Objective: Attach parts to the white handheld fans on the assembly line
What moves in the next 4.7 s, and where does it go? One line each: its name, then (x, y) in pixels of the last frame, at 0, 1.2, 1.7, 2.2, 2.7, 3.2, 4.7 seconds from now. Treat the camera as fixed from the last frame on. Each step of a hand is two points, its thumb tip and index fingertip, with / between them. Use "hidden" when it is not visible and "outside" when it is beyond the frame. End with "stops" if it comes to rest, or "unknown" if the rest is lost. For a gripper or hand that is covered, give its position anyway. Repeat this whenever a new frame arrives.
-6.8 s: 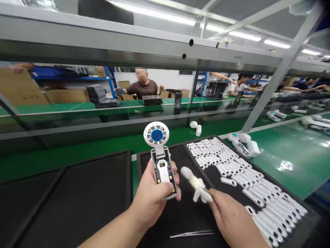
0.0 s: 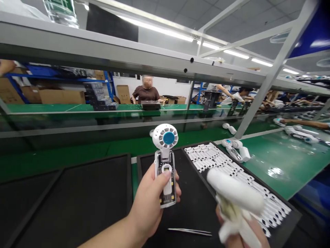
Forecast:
white handheld fan with blue center: (166, 166) (161, 169) (156, 167) (155, 167) (157, 170) (163, 167) (162, 166)
small hammer wrapped in white cloth: hidden (196, 205) (192, 201) (190, 198) (188, 195) (185, 195) (185, 196)
left hand: (172, 173)/(172, 173) (166, 162)/(162, 160) (147, 156)/(158, 159) (144, 155)/(159, 158) (157, 168)/(165, 151) (170, 175)/(168, 161) (167, 176)/(165, 158)

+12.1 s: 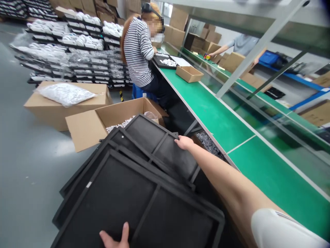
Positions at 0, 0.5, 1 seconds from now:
stack of black trays: (142, 189) (97, 247) outside
right hand: (174, 141)/(178, 141) (149, 202)/(151, 177) outside

